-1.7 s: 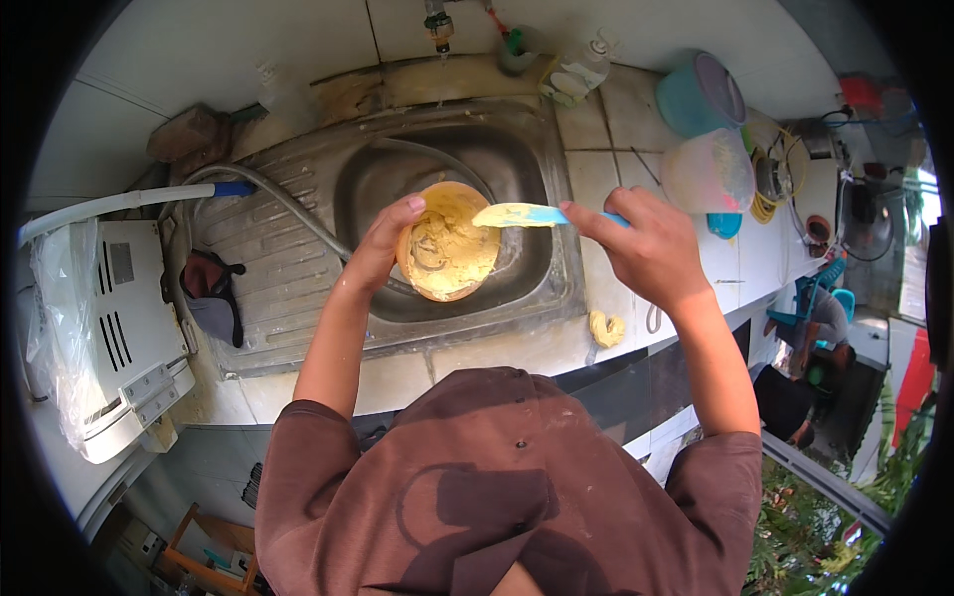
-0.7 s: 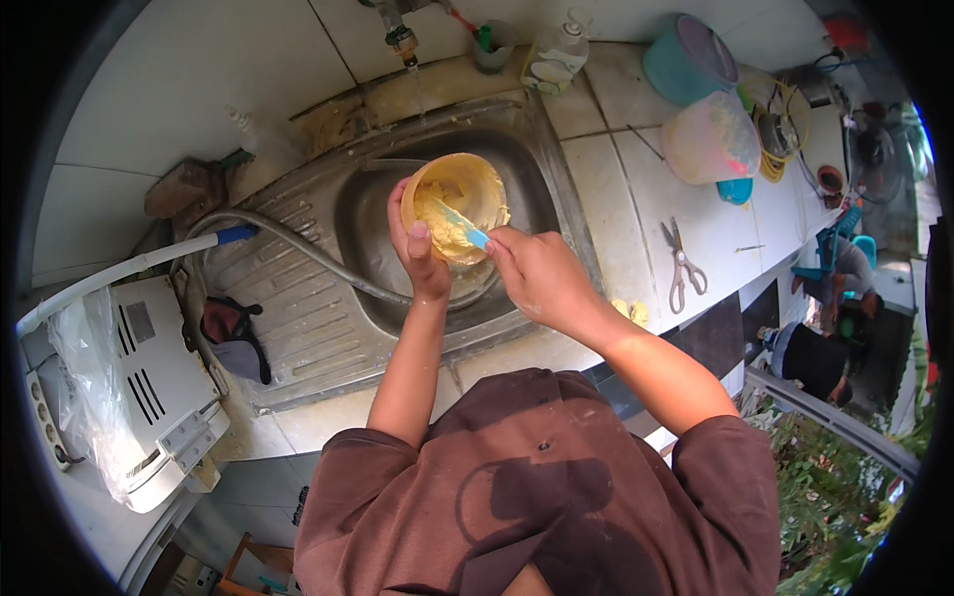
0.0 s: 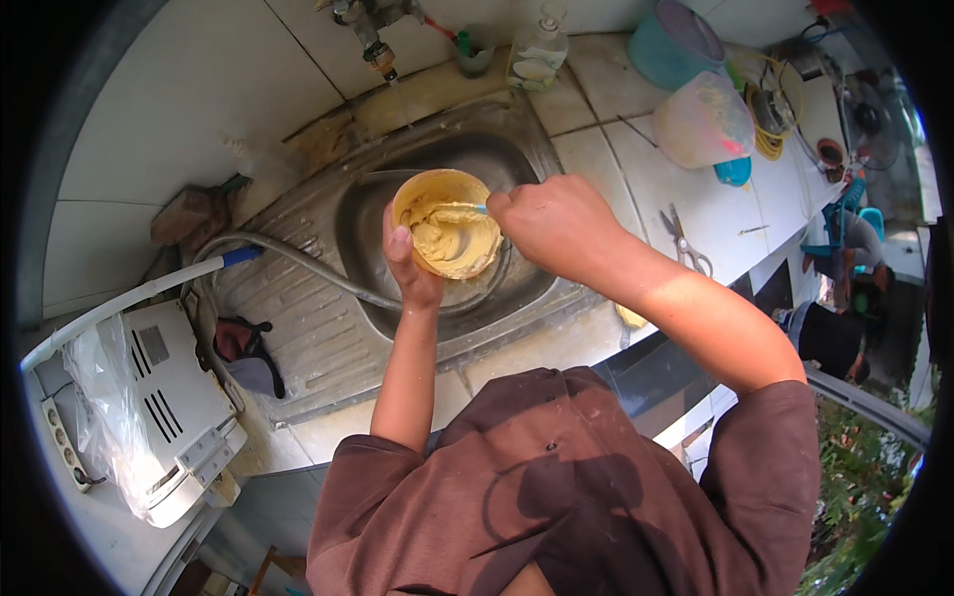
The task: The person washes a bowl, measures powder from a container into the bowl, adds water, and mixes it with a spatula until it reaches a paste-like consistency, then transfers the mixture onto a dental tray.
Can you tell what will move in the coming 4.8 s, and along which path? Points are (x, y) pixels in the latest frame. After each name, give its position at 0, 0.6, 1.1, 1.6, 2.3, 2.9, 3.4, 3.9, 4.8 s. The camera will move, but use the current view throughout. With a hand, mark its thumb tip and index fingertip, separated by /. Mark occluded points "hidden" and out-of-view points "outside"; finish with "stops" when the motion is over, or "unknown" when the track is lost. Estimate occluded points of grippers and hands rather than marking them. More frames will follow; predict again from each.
yellow rubber mixing bowl: (447, 225) (451, 233) (429, 257) (441, 287) (416, 300) (446, 302) (435, 296) (405, 269) (415, 211)
blue plastic spatula: (480, 209) (491, 205) (531, 239) (550, 240) (577, 223) (551, 229) (509, 185) (521, 208) (460, 180)
left hand: (395, 230)/(416, 193) (391, 217)/(433, 195) (381, 214)/(432, 210) (407, 242)/(461, 236) (379, 246)/(438, 245) (398, 248)/(461, 247) (370, 241)/(436, 235) (319, 247)/(378, 218) (364, 197)/(405, 167)
right hand: (519, 226)/(521, 221) (532, 223)/(531, 215) (595, 231)/(556, 227) (574, 223)/(583, 233) (616, 228)/(596, 210) (573, 201)/(596, 229) (540, 185)/(511, 164) (544, 199)/(547, 226) (525, 210)/(496, 180)

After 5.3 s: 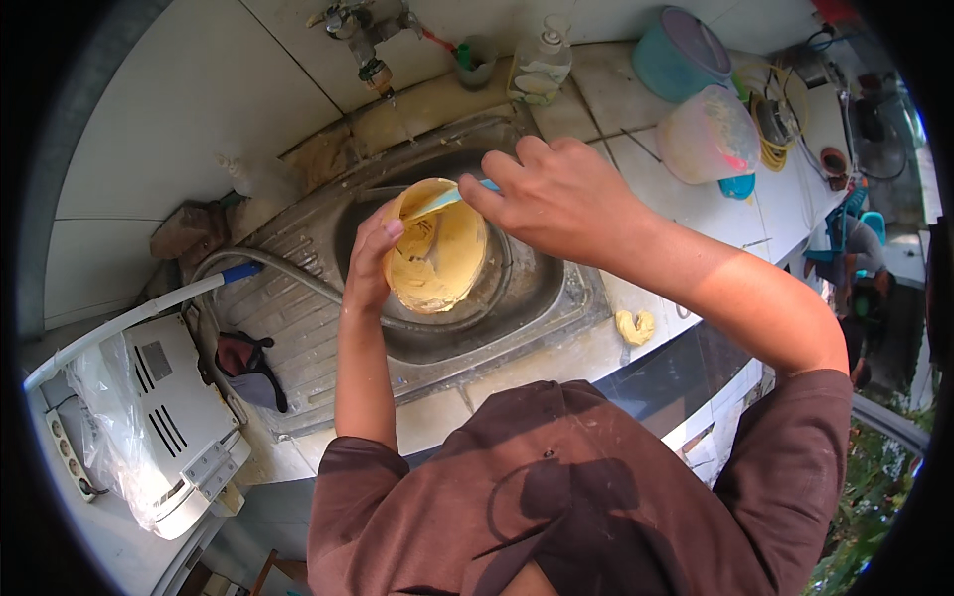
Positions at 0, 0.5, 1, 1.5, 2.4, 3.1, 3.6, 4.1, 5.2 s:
yellow rubber mixing bowl: (437, 246) (417, 226) (395, 213) (436, 207) (426, 216) (414, 223) (404, 225) (438, 229) (659, 258)
blue plastic spatula: (452, 195) (467, 210) (444, 249) (493, 182) (509, 229) (476, 295) (509, 257) (493, 297) (676, 248)
left hand: (388, 223)/(421, 189) (327, 248)/(379, 185) (327, 230)/(360, 160) (346, 210)/(383, 153) (349, 220)/(383, 173) (340, 240)/(362, 189) (328, 250)/(350, 193) (366, 246)/(376, 207) (595, 215)/(604, 224)
right hand: (517, 206)/(478, 182) (531, 226)/(499, 197) (492, 273)/(481, 254) (570, 225)/(528, 190) (576, 253)/(564, 236) (543, 324)/(502, 290) (580, 280)/(551, 250) (514, 303)/(506, 297) (689, 266)/(670, 254)

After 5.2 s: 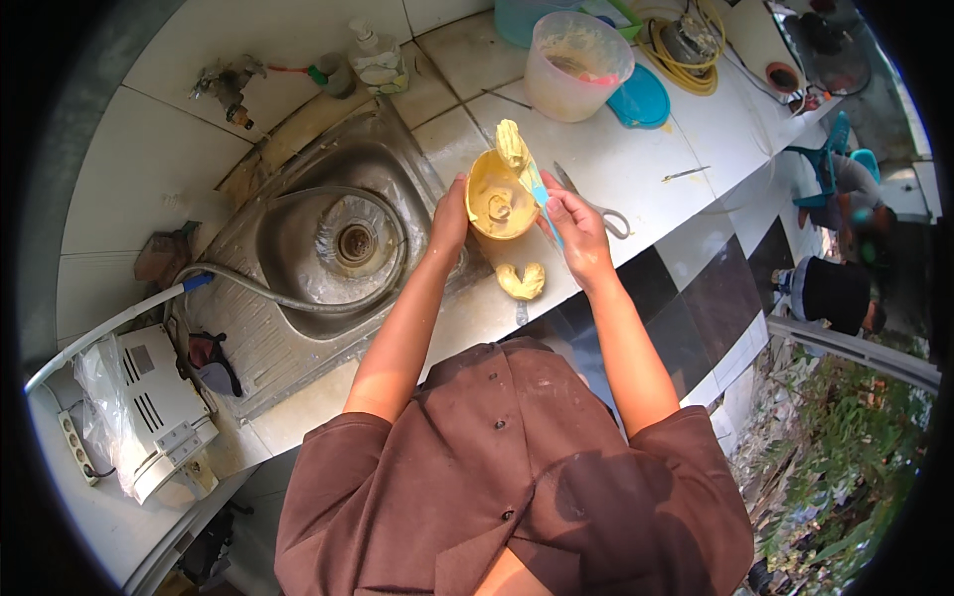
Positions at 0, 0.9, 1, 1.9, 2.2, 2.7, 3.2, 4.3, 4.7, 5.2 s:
blue plastic spatula: (534, 183) (580, 191) (581, 192) (561, 232) (556, 210) (512, 210) (547, 217) (564, 195) stops
metal dental impression tray with yellow paste: (520, 285) (514, 289) (513, 289) (526, 268) (501, 253) (441, 237) (386, 209) (448, 222) (471, 248) (467, 251)
left hand: (455, 176)/(478, 184) (514, 323)/(524, 332) (515, 324)/(523, 333) (538, 330)/(548, 331) (517, 323)/(532, 321) (463, 309)/(475, 320) (390, 286)/(398, 299) (413, 291)/(414, 309) (430, 307)/(431, 325) (424, 307)/(427, 325)
right hand: (550, 198)/(535, 193) (598, 200)/(576, 198) (599, 202)/(577, 199) (587, 252)/(570, 228) (569, 252)/(561, 217) (520, 247)/(528, 218) (565, 230)/(571, 219) (449, 289)/(367, 163) (441, 271)/(356, 178) (442, 294)/(348, 192)

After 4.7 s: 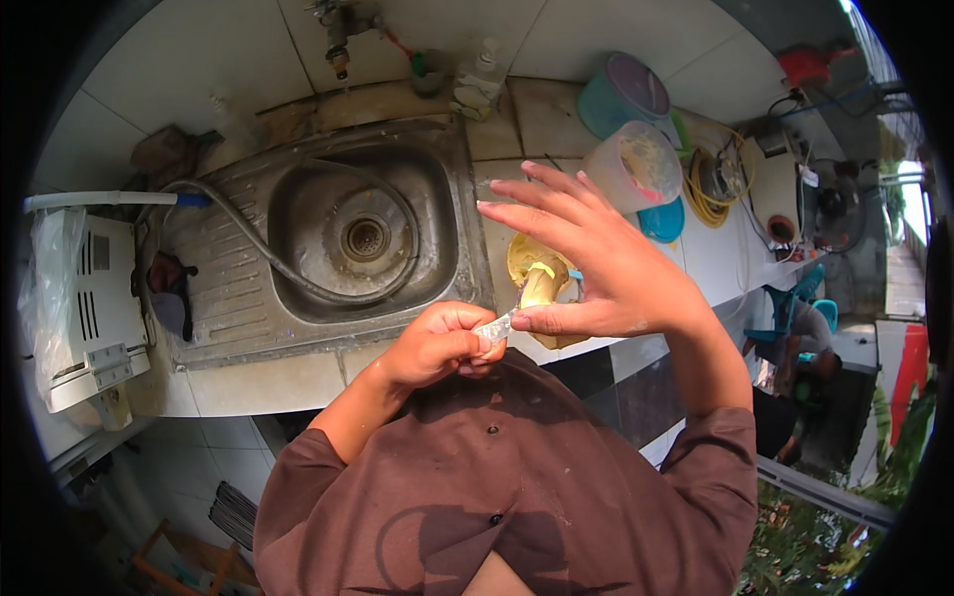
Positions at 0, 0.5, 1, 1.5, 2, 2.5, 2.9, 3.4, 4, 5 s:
metal dental impression tray with yellow paste: (540, 304) (539, 306) (542, 311) (551, 308) (536, 274) (551, 237) (570, 256) (525, 303) (518, 276) (540, 255)
left hand: (490, 342)/(482, 357) (489, 341)/(483, 357) (476, 336)/(464, 353) (487, 340)/(481, 356) (471, 318)/(463, 334) (489, 293)/(486, 313) (505, 322)/(505, 337) (460, 339)/(484, 350) (465, 324)/(467, 342) (490, 317)/(480, 330)
right hand: (528, 318)/(496, 208) (522, 337)/(488, 217) (574, 283)/(506, 186) (537, 350)/(491, 214) (634, 298)/(602, 171) (533, 329)/(528, 257) (593, 334)/(623, 260) (696, 329)/(656, 323) (688, 353)/(587, 253) (530, 389)/(528, 284)

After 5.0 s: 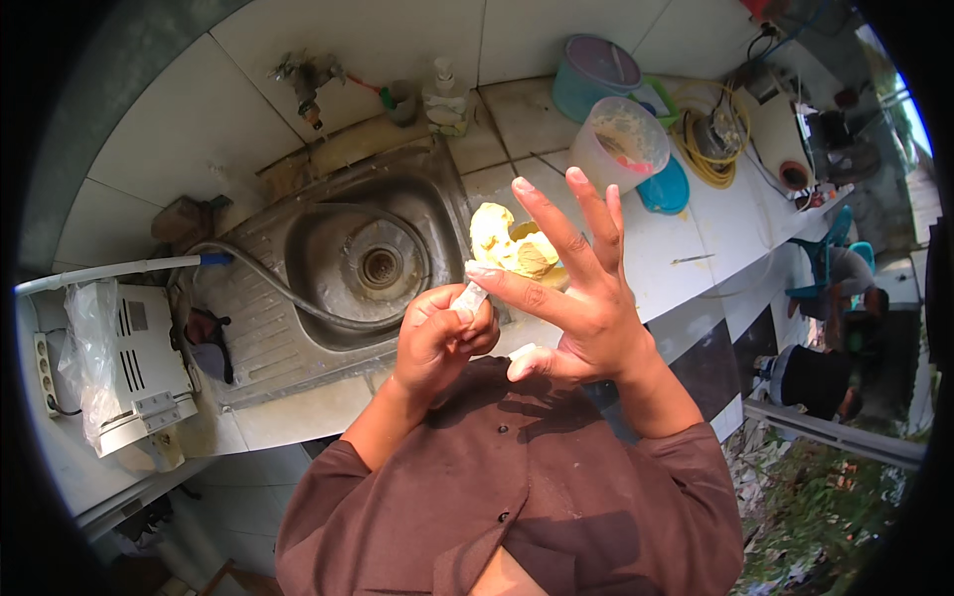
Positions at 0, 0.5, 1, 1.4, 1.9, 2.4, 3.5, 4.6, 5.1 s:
metal dental impression tray with yellow paste: (507, 249) (533, 310) (524, 298) (528, 294) (535, 294) (509, 312) (491, 225) (475, 269) (460, 268)
left hand: (467, 316)/(464, 330) (465, 347)/(463, 362) (466, 339)/(465, 357) (472, 328)/(471, 344) (470, 333)/(465, 345) (427, 335)/(434, 355) (461, 307)/(470, 313) (446, 340)/(452, 349) (418, 339)/(451, 330)
right hand: (500, 377)/(491, 278) (562, 387)/(509, 286) (597, 418)/(513, 313) (583, 407)/(508, 293) (546, 379)/(485, 272) (655, 355)/(533, 217) (474, 302)/(628, 156) (594, 375)/(574, 218) (597, 398)/(612, 272)

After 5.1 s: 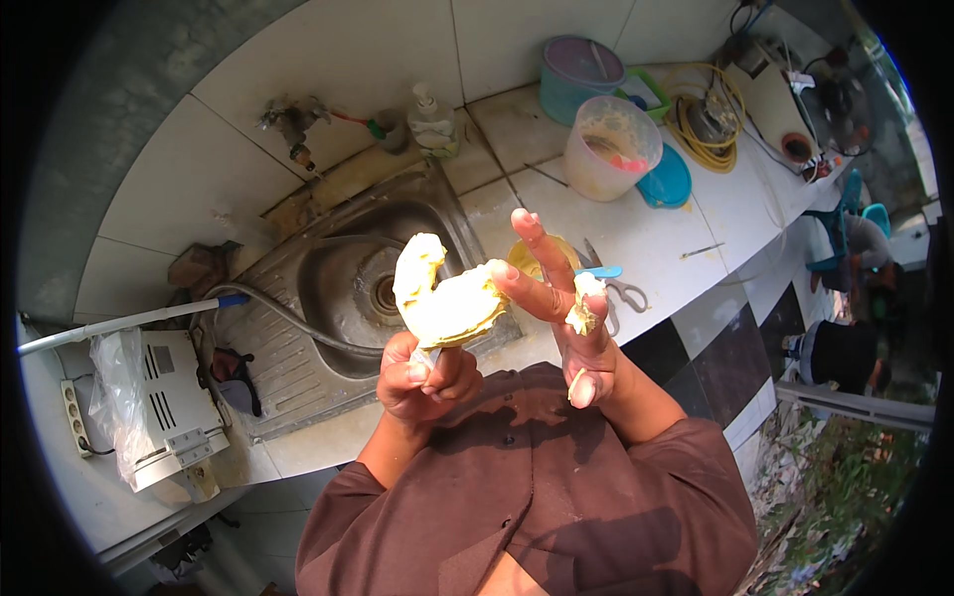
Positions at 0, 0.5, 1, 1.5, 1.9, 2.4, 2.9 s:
metal dental impression tray with yellow paste: (446, 301) (457, 277) (465, 284) (457, 272) (470, 286) (452, 289) (442, 294)
left hand: (413, 372)/(443, 361) (430, 352)/(465, 303) (439, 358)/(473, 303) (439, 348)/(467, 321) (439, 359)/(465, 351) (425, 363)/(466, 301) (417, 362)/(429, 377)
right hand: (585, 419)/(576, 300) (630, 336)/(559, 206) (601, 412)/(623, 221) (629, 434)/(677, 248) (607, 445)/(648, 273) (618, 469)/(723, 306) (650, 460)/(709, 317)

